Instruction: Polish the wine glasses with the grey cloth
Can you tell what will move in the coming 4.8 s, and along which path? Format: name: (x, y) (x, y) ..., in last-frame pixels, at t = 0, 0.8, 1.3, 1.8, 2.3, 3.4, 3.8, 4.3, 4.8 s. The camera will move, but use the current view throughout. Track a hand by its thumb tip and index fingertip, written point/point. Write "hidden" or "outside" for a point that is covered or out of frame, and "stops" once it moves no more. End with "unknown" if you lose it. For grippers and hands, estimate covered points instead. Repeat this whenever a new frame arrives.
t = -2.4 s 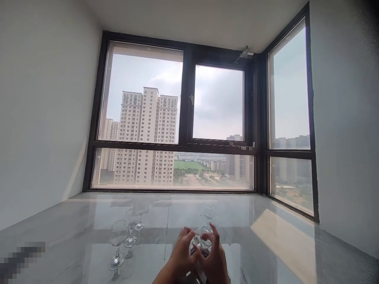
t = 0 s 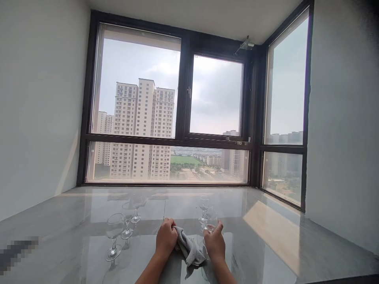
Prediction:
grey cloth: (191, 250) (190, 247) (190, 248) (189, 249) (176, 240) (176, 243) (180, 238) (170, 237) hidden
clear wine glass: (114, 234) (114, 234) (114, 234) (114, 234) (114, 234) (165, 220) (162, 216) stops
left hand: (170, 229)/(175, 230) (169, 229)/(175, 230) (169, 229)/(175, 230) (170, 229)/(175, 229) (155, 223)/(156, 217) (162, 226)/(164, 218) (156, 226)/(158, 216) stops
right hand: (209, 229)/(219, 219) (208, 230)/(216, 218) (207, 229)/(214, 220) (218, 231)/(227, 221) (187, 253)/(181, 228) (179, 252)/(182, 222) (191, 242)/(187, 225) (176, 241)/(177, 222) unknown

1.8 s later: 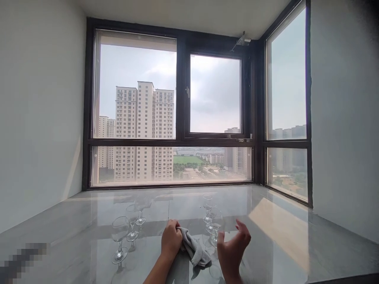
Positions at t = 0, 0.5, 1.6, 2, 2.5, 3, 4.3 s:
grey cloth: (194, 249) (181, 241) (182, 244) (185, 238) (175, 238) hidden (178, 225)
clear wine glass: (120, 237) (120, 237) (170, 221) (166, 217) (163, 219) (163, 217) (160, 216)
left hand: (175, 230)/(180, 230) (159, 225)/(160, 218) (167, 227)/(168, 219) (160, 227)/(163, 218) (159, 227)/(161, 218) (158, 227)/(160, 217) (159, 223)/(163, 226)
right hand: (223, 230)/(231, 220) (193, 254)/(186, 229) (185, 253)/(186, 222) (196, 242)/(191, 225) (181, 242)/(182, 222) unknown

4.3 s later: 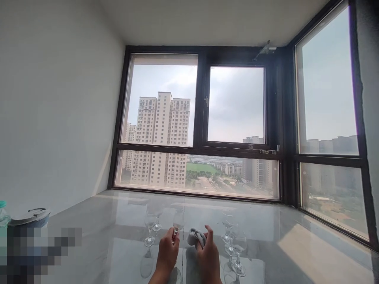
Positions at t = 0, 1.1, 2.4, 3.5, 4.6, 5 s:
grey cloth: (195, 238) (188, 244) (178, 258) (179, 259) (186, 243) (188, 240)
clear wine glass: (178, 225) (178, 224) (205, 220) stops
left hand: (177, 232)/(179, 236) (178, 234)/(177, 237) (172, 226)/(179, 232) unknown
right hand: (201, 237)/(204, 226) (195, 249)/(196, 230) (184, 278)/(175, 237) (181, 275)/(174, 238) (189, 250)/(194, 231) (191, 248)/(198, 231)

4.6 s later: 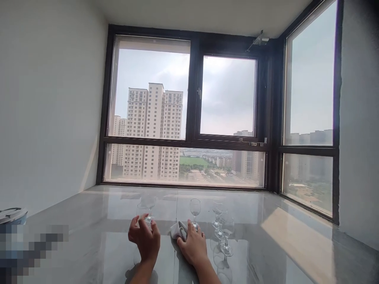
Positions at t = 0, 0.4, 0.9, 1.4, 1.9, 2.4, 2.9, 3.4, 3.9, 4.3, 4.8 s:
grey cloth: (178, 232) (180, 229) (180, 230) (181, 230) (180, 232) (178, 234) (186, 227) (178, 235) (173, 242) (172, 249) (178, 265)
clear wine glass: (144, 219) (144, 219) (144, 219) (149, 218) (157, 215) (172, 223) (176, 234) (168, 217) (162, 216) (158, 218) (176, 225)
left hand: (151, 221)/(149, 216) (145, 224)/(130, 221) (147, 225)/(139, 219) (149, 227)/(148, 221) (155, 226)/(156, 218) (162, 230)/(169, 219) (168, 236)/(175, 229) (168, 223)/(168, 233) (171, 219)/(170, 228) (166, 219)/(167, 225) (177, 235)/(182, 233)
right hand: (181, 239)/(186, 220) (183, 237)/(190, 221) (183, 236)/(190, 222) (184, 236)/(191, 222) (188, 242)/(187, 220) (185, 240)/(184, 219) (192, 229)/(196, 215) (185, 241)/(188, 213) (181, 250)/(181, 217) (175, 247)/(181, 218) (178, 238)/(183, 217)

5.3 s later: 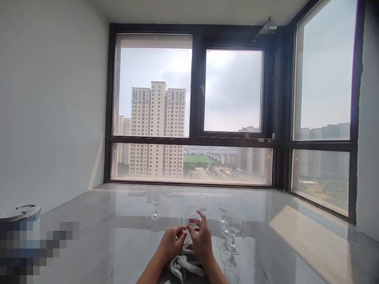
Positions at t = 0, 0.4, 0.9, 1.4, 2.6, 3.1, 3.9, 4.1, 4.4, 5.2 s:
grey cloth: (185, 263) (185, 263) (185, 263) (177, 251) (181, 245) (181, 241) (182, 237) (185, 234) (193, 232) (187, 239)
clear wine glass: (192, 218) (206, 221) stops
clear wine glass: (155, 204) (155, 204) (155, 204) (155, 204) (158, 204) (174, 216) (177, 228) (179, 229) (181, 229) (174, 221)
left hand: (186, 234)/(189, 234) (174, 219)/(177, 226) (165, 218)/(165, 215) (166, 214)/(163, 209) (160, 210)/(151, 202) (169, 221)/(170, 219) (174, 227)/(176, 218) (174, 228)/(180, 221) (174, 232)/(182, 224) (180, 227)/(179, 227)
right hand: (190, 225)/(196, 211) (202, 219)/(209, 212) (201, 227)/(206, 215) (184, 258)/(180, 229) (190, 248)/(184, 224) (191, 245)/(186, 222) (190, 234)/(188, 221) (192, 230)/(193, 221) (196, 227)/(198, 218) (196, 240)/(194, 220)

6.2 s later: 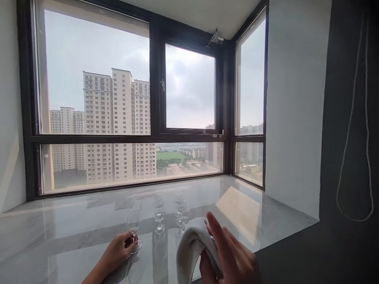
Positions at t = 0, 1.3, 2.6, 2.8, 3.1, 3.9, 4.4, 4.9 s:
clear wine glass: (159, 218) (159, 218) (121, 213) (102, 214) (104, 214) (99, 217) stops
clear wine glass: (134, 232) (162, 230) (121, 225) (99, 222) (99, 223) (90, 227) (87, 228) (87, 228)
left hand: (138, 241)/(135, 245) (162, 247)/(166, 231) (123, 242)/(127, 236) (103, 236)/(105, 233) (99, 235)/(100, 231) (95, 234)/(90, 235) (73, 244)/(77, 236) (160, 232)/(164, 219)

